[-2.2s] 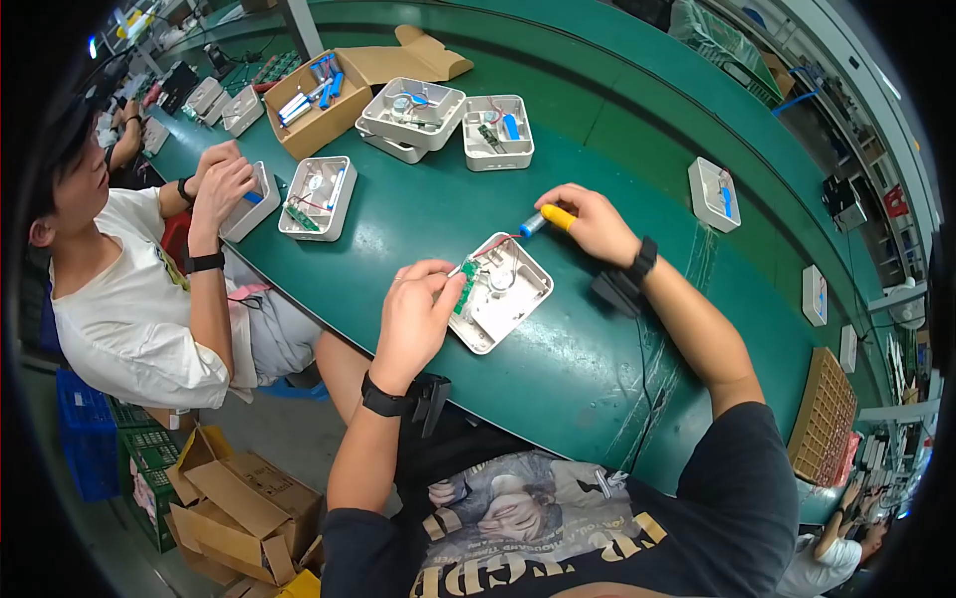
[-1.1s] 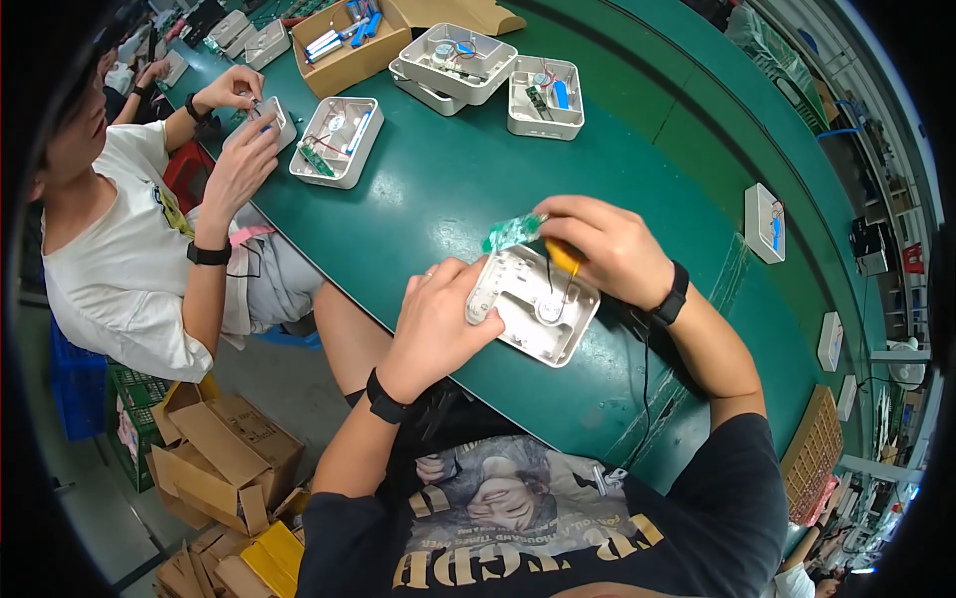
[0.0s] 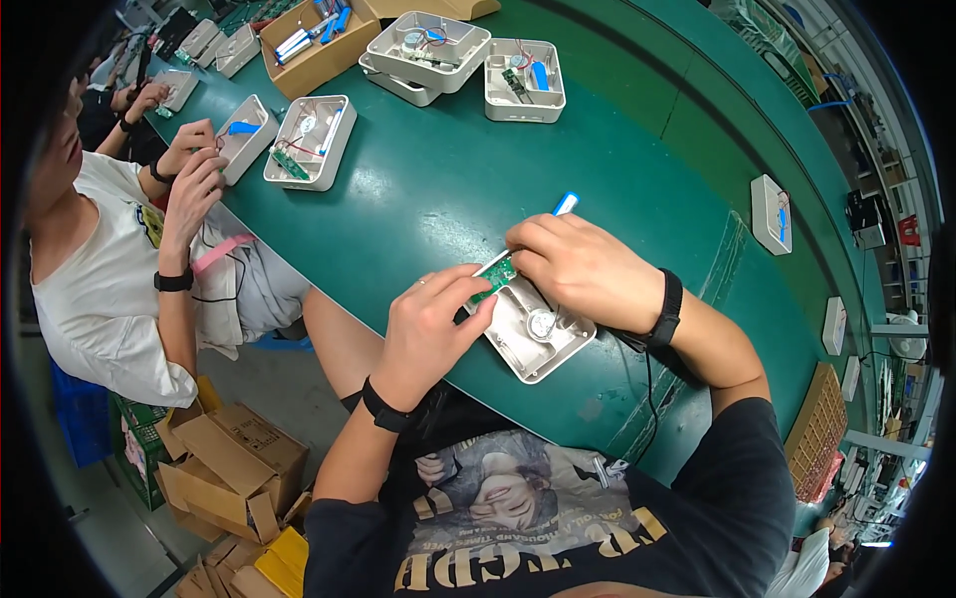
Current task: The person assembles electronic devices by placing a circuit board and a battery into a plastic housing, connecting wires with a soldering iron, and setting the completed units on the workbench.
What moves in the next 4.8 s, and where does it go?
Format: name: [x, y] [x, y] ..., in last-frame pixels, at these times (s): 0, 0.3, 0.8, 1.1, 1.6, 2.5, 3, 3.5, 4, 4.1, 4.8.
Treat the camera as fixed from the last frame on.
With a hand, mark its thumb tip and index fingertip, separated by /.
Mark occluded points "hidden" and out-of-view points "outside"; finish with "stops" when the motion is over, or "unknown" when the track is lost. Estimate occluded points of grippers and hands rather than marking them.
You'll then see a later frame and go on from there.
white plastic housing: [535, 317] [532, 314] [531, 307] [536, 312] [540, 316] [518, 291] [505, 282] [511, 291] [516, 299] [516, 298] [511, 304]
green circuit board: [494, 278] [496, 274] [493, 269] [501, 273] [504, 278] [475, 270] [464, 266] [465, 268] [475, 271] stops
blue cylindrical battery: [565, 206] [565, 206] [565, 206] [565, 206] [565, 206] [565, 206] [565, 206] [520, 213] [538, 237] [533, 248] [544, 274]
left hand: [487, 300]/[482, 286] [488, 299]/[485, 287] [485, 296]/[481, 286] [491, 301]/[493, 289] [494, 303]/[495, 289] [479, 300]/[474, 293] [466, 292]/[460, 289] [465, 296]/[459, 292] stops
right hand: [538, 280]/[529, 262] [539, 276]/[531, 262] [543, 272]/[527, 256] [547, 274]/[540, 264] [542, 274]/[537, 264] [545, 264]/[538, 244] [525, 281]/[527, 263] [537, 240]/[514, 217] [541, 265]/[517, 230] [535, 274]/[515, 238] [518, 274]/[512, 254]

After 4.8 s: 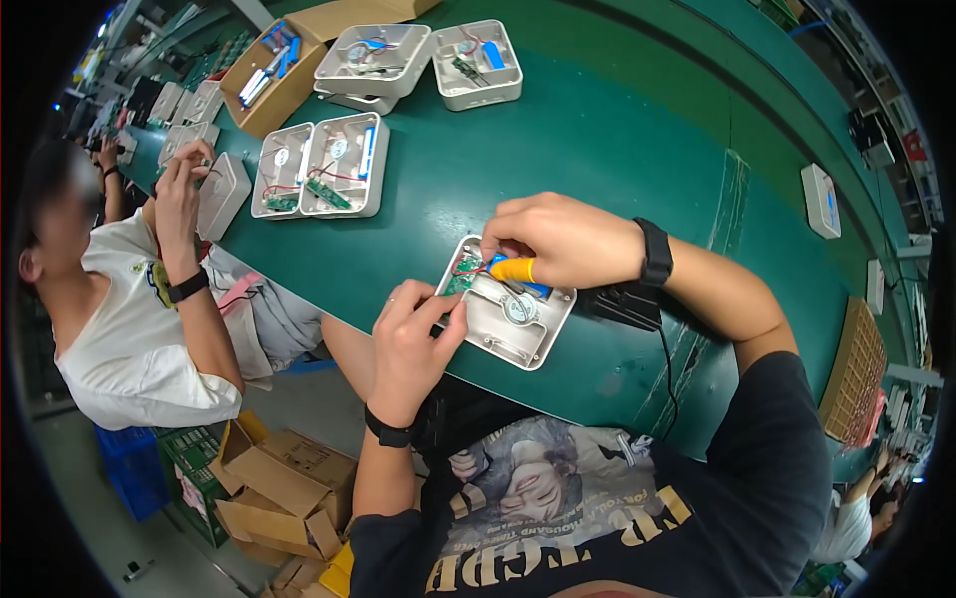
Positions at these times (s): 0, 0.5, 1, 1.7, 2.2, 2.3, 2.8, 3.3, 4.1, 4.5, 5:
white plastic housing: [506, 303] [504, 307] [504, 310] [506, 315] [494, 321] [494, 320] [491, 320] [486, 322] [484, 326] [487, 323] [497, 315]
green circuit board: [462, 278] [464, 275] hidden hidden hidden hidden [453, 306] [450, 298] [444, 286] [452, 309] [452, 309]
blue cylindrical battery: [518, 278] [525, 272] [542, 286] [531, 290] [523, 291] [521, 290] [506, 292] [504, 288] [501, 295] [507, 296] [513, 304]
right hand: [505, 274]/[496, 253] [502, 271]/[503, 261] [515, 280]/[498, 266] [565, 293]/[542, 285] [551, 295]/[538, 288] [547, 292]/[534, 287] [528, 286]/[514, 276] [522, 285]/[499, 263] [511, 288]/[500, 267] [514, 286]/[497, 264] [556, 365]/[532, 279]

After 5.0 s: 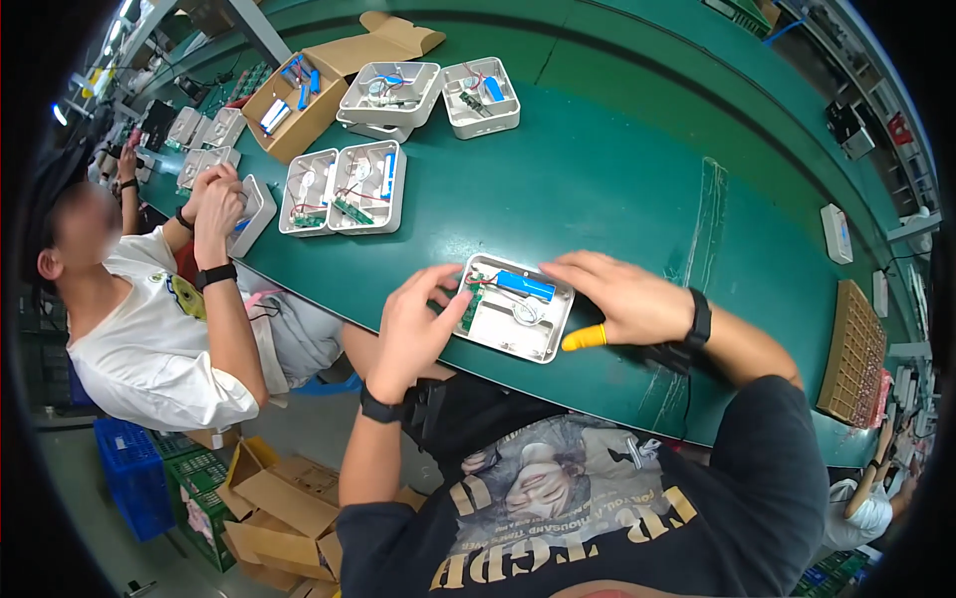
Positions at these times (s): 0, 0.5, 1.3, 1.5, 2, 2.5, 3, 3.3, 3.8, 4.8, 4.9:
white plastic housing: [512, 308] [519, 304] [526, 318] [524, 318] [521, 319] [520, 304] [498, 272] [524, 271] [541, 268] [529, 266] [529, 266]
green circuit board: [472, 302] [472, 302] [483, 303] [482, 299] [480, 305] [488, 280] [450, 240] [471, 233] [483, 228] [472, 227] [473, 229]
blue cylindrical battery: [524, 286] [524, 286] [524, 286] [524, 286] [524, 286] [524, 286] [518, 246] [541, 241] [551, 244] [542, 238] [542, 239]
left hand: [466, 299]/[457, 270] [482, 308]/[472, 264] [492, 321]/[477, 282] [490, 319]/[477, 281] [486, 317]/[476, 288] [483, 306]/[479, 293] [452, 279]/[447, 262] [458, 268]/[454, 250] [471, 262]/[471, 242] [462, 267]/[460, 246] [460, 267]/[458, 246]
right hand: [567, 346]/[540, 271] [569, 318]/[548, 276] [522, 289]/[510, 277] [523, 285]/[512, 274] [524, 287]/[513, 278] [549, 258]/[526, 239] [576, 266]/[537, 248] [574, 257]/[535, 229] [572, 277]/[549, 267] [569, 271]/[572, 267] [569, 273]/[575, 270]

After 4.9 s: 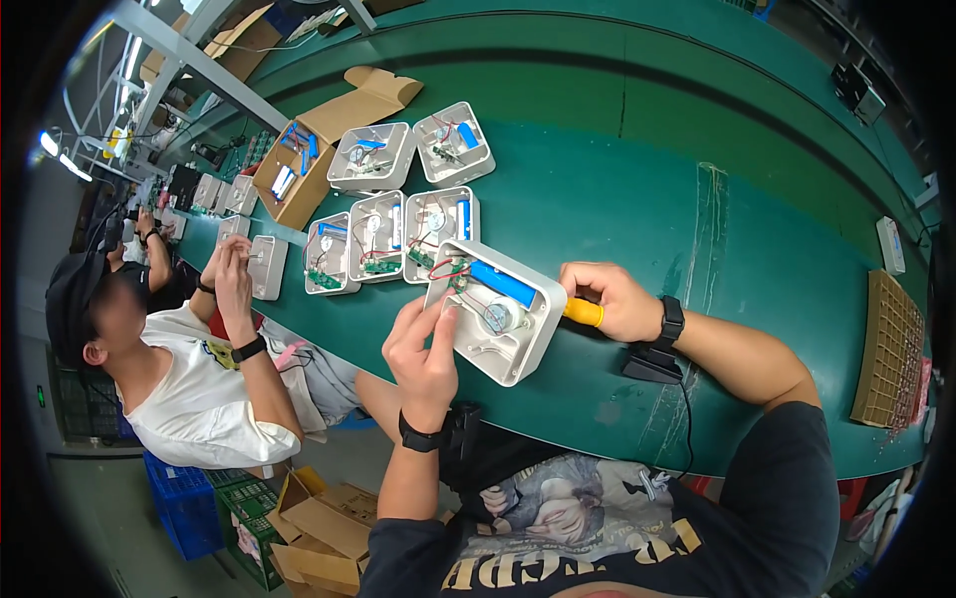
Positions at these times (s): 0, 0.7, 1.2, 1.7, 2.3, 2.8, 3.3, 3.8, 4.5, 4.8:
white plastic housing: [494, 311] [442, 354] [442, 370] [470, 349] [509, 325] [720, 116] [712, 133] [664, 146] stops
green circuit board: [457, 277] [472, 295] [478, 334] [479, 337] [498, 323] hidden hidden hidden hidden hidden
blue cylindrical battery: [502, 284] [501, 313] [489, 339] [496, 337] [524, 306] [736, 111] [724, 119] [684, 146] stops
white plastic housing: [442, 227] [442, 227] [442, 227] [442, 227] [442, 227] [468, 250] [483, 315] [490, 311] [481, 321] [481, 321]
green circuit board: [421, 259] [421, 259] [421, 259] [421, 259] [421, 259] [448, 275] [453, 323] [469, 302] [475, 289] [492, 297]
blue cylindrical battery: [465, 220] [465, 220] [465, 220] [465, 220] [465, 220] [488, 240] [519, 236] stops
left hand: [447, 314]/[444, 294] [462, 324]/[460, 308] [486, 368]/[483, 342] [483, 374]/[490, 341] [488, 364]/[489, 330] [474, 322]/[466, 297] [452, 352]/[439, 336] [468, 314]/[458, 308] [474, 304]/[466, 303] [481, 305]/[481, 309]
right hand: [554, 309]/[562, 306] [578, 324]/[585, 316] [558, 344]/[535, 307] [559, 346]/[528, 311] [575, 321]/[554, 294] [751, 124]/[738, 124] [735, 141]/[731, 125] [512, 338]/[505, 322] [531, 273]/[532, 267] [533, 271]/[506, 261]

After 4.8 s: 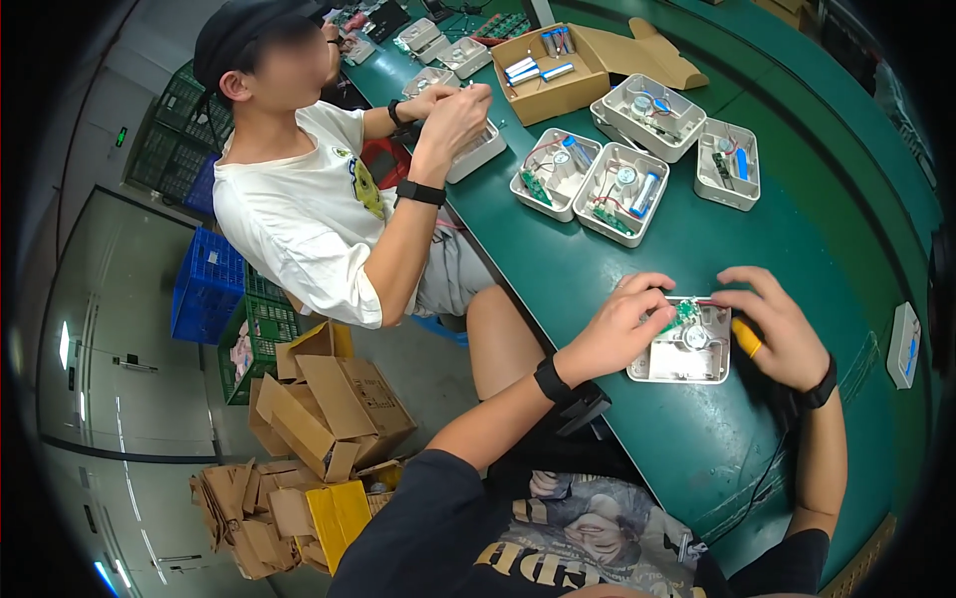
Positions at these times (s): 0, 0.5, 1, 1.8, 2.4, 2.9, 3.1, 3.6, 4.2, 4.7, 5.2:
white plastic housing: [680, 341] [686, 352] [678, 340] [682, 376] [694, 378] [690, 378] [669, 352] [652, 338] [646, 343] [662, 355] [657, 354]
green circuit board: [680, 315] [684, 323] [681, 290] [659, 331] [673, 333] [671, 332] [642, 313] [625, 301] [621, 312] [642, 323] [632, 316]
blue cylindrical battery: [772, 301] [772, 301] [772, 301] [772, 301] [772, 301] [772, 301] [772, 301] [772, 301] [772, 301] [695, 292] [712, 313]
left hand: [667, 315]/[660, 316] [671, 316]/[664, 320] [634, 358]/[623, 294] [648, 347]/[656, 314] [653, 351]/[659, 339] [650, 349]/[655, 340] [625, 335]/[626, 328] [607, 324]/[608, 319] [607, 337]/[610, 328] [625, 344]/[628, 334] [614, 337]/[616, 332]
right hand: [733, 322]/[723, 300] [706, 342]/[696, 319] [704, 320]/[706, 307] [692, 341]/[692, 327] [701, 354]/[695, 342] [698, 351]/[688, 337] [707, 316]/[697, 301] [673, 355]/[677, 325] [657, 359]/[654, 338] [716, 315]/[705, 289] [699, 326]/[690, 296]

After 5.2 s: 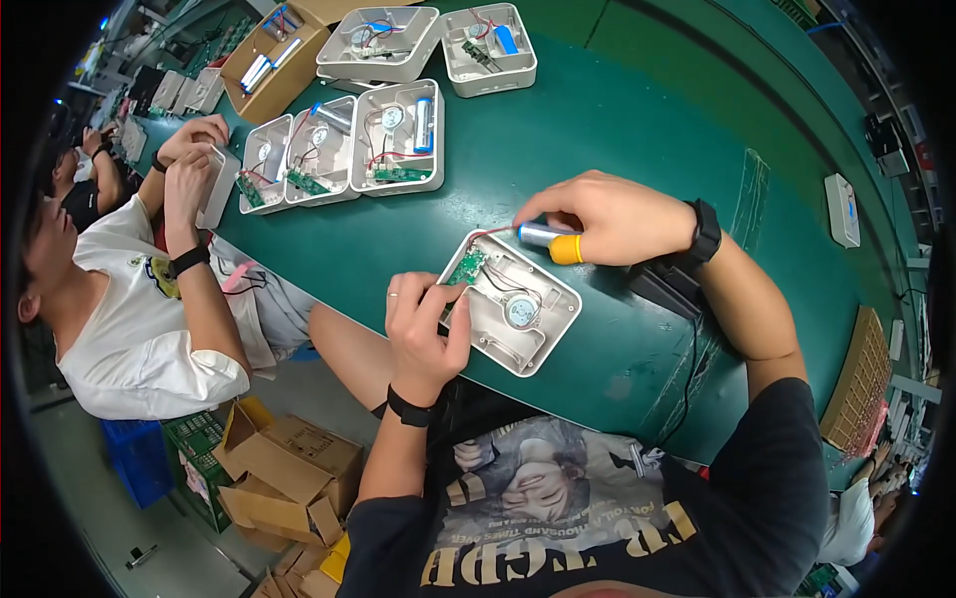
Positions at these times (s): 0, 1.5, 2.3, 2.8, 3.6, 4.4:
blue cylindrical battery: [547, 236] [505, 274] hidden hidden [532, 289] hidden
right hand: [546, 243]/[519, 216] [509, 276]/[496, 264] [493, 276]/[486, 252] [483, 288]/[477, 263] [503, 261]/[499, 245] [502, 265]/[496, 247]

